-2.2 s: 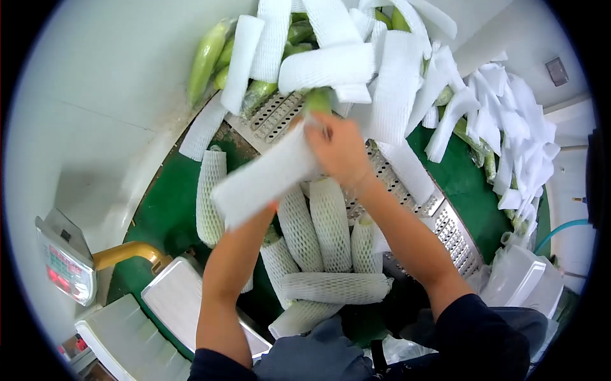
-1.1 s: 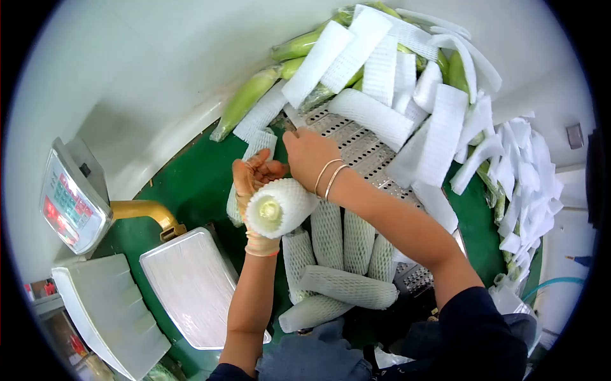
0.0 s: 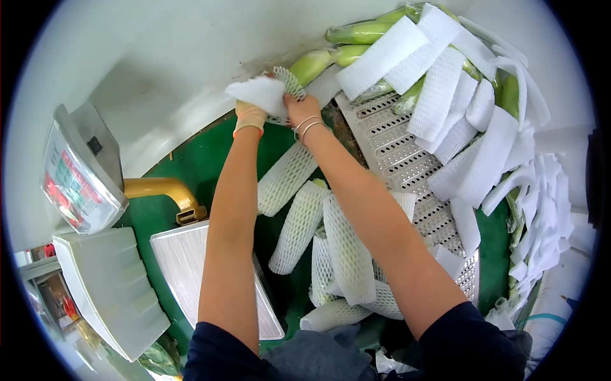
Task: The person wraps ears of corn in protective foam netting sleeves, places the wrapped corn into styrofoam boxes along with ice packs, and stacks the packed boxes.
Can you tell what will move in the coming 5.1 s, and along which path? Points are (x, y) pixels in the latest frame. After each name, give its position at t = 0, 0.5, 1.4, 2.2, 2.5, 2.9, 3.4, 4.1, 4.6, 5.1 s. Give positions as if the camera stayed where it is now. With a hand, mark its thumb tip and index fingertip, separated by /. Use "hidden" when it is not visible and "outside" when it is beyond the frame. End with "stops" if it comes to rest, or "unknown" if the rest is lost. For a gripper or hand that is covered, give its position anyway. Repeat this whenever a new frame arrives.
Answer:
ear of corn: (304, 71) (374, 118) (396, 139) (247, 127) stops
white foam net sleeve: (265, 92) (313, 143) (396, 139) (247, 127) stops
ear of corn: hidden hidden hidden (428, 94) (428, 94) (428, 94) (416, 93) (414, 173) (414, 162) (388, 191)
white foam net sleeve: hidden hidden hidden hidden (525, 145) (464, 220) (412, 118) (412, 172) (414, 162) (388, 191)
white foam net sleeve: (325, 86) (325, 86) (325, 86) (326, 94) (434, 103) (468, 76) (468, 76) (468, 76) hidden hidden
bunch of white foam sleeves: (453, 103) (453, 103) (453, 103) (488, 142) (521, 191) (502, 235) stops
left hand: (279, 84)/(268, 78) (359, 171)/(366, 170) (374, 95)/(359, 83) (321, 99)/(303, 79) (448, 104)/(437, 93) (476, 171)/(483, 160) (423, 90)/(409, 85) (407, 172)/(406, 161) (395, 190)/(395, 168) (380, 224)/(374, 199)
right hand: (287, 96)/(290, 99) (373, 125)/(371, 138) (390, 112)/(373, 114) (466, 107)/(460, 90) (530, 126)/(532, 112) (497, 176)/(491, 165) (427, 105)/(430, 102) (436, 167)/(427, 172) (484, 290)/(483, 278) (485, 352)/(485, 355)

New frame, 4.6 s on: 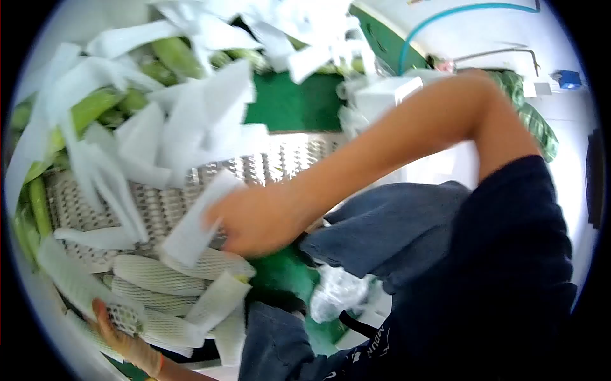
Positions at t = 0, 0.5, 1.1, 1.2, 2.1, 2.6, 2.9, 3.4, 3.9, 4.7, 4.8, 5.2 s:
ear of corn: (167, 329) (167, 329) (167, 329) (167, 329) (167, 329) (171, 369) outside outside outside hidden hidden hidden
white foam net sleeve: (167, 329) (167, 329) (167, 329) (167, 329) (167, 329) (171, 369) outside outside outside hidden hidden hidden
ear of corn: (84, 283) (115, 284) (115, 284) (115, 284) (134, 284) outside outside outside hidden hidden hidden hidden
white foam net sleeve: (84, 283) (115, 284) (115, 284) (115, 284) (134, 284) outside outside outside hidden hidden hidden hidden
corn in foam netting: (230, 333) (230, 333) (230, 333) (230, 333) (265, 337) outside outside outside outside hidden hidden hidden
corn in foam netting: (217, 301) (217, 301) (217, 301) (217, 301) (217, 301) (217, 301) (217, 301) (217, 301) (201, 320) outside outside outside
corn in foam netting: (157, 339) (157, 339) (157, 339) (157, 339) (157, 339) (157, 339) (157, 339) (157, 339) (171, 348) outside outside outside
corn in foam netting: (197, 322) (197, 322) (197, 322) (197, 322) (197, 322) (197, 322) (197, 322) (197, 322) (197, 322) outside stops
small white styrofoam box: (387, 100) (395, 119) outside outside outside stops
left hand: (104, 309)/(93, 294) (128, 330)/(116, 317) outside outside (264, 330)/(266, 330) outside outside outside (173, 347)/(171, 345) outside outside outside
right hand: (228, 223)/(217, 205) (393, 153)/(400, 149) unknown

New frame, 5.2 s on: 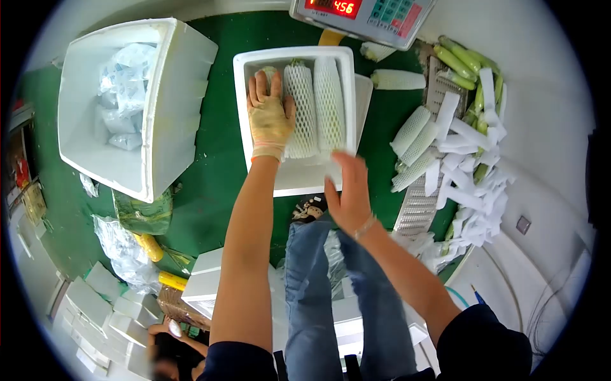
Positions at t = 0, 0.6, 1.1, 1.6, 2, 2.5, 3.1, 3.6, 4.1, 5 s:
corn in foam netting: (329, 105) (329, 105) (329, 105) (319, 91) (432, 154) hidden hidden hidden hidden (440, 150)
corn in foam netting: (300, 110) (300, 110) (300, 110) (293, 98) (290, 108) (296, 101) (297, 112) stops
corn in foam netting: (398, 80) (398, 80) (398, 80) (398, 80) (398, 80) (400, 82) (316, 87) (328, 105) stops
white ice pack: hidden hidden hidden hidden hidden hidden (139, 59) (175, 59) (164, 209) (300, 167)
left hand: (287, 99)/(276, 76) (293, 277)/(276, 268) (305, 251)/(298, 239) (298, 142)/(298, 125) (284, 141)/(285, 128) (309, 126)/(287, 105) (269, 165)/(245, 145) (225, 206)/(228, 201) (201, 207)/(207, 200) (256, 154)/(239, 141)
right hand: (332, 181)/(337, 157) (381, 280)/(386, 266) (334, 175)/(346, 149) (315, 98)/(335, 79) (430, 138)/(432, 134) (404, 95)/(411, 82) (275, 100)/(278, 69) (157, 79)/(172, 43) (130, 201)/(148, 168) (350, 161)/(366, 142)

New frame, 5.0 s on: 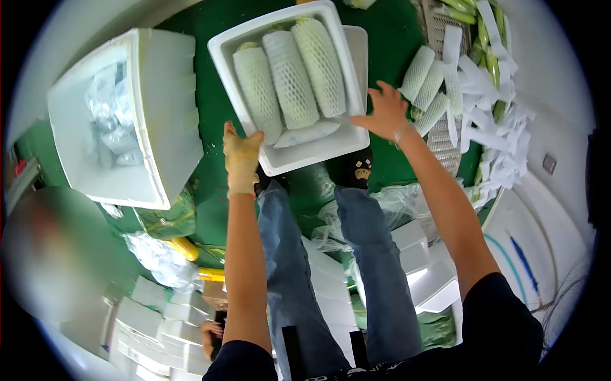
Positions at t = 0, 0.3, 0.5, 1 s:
corn in foam netting: (258, 93) (266, 98) (351, 155) (296, 343)
corn in foam netting: (290, 79) (305, 91) (383, 173) (318, 337)
corn in foam netting: (321, 67) (343, 83) (415, 182) (336, 334)
small white styrofoam box: (289, 88) (311, 104) (381, 178) (323, 329)
white ice pack: (307, 134) (309, 155) (348, 234) (331, 350)
left hand: (258, 132)/(238, 124) (251, 139)/(253, 137) (310, 176)/(301, 179) (369, 349)/(371, 344)
right hand: (359, 118)/(371, 94) (365, 133)/(372, 127) (408, 241)/(412, 238) (284, 346)/(276, 338)

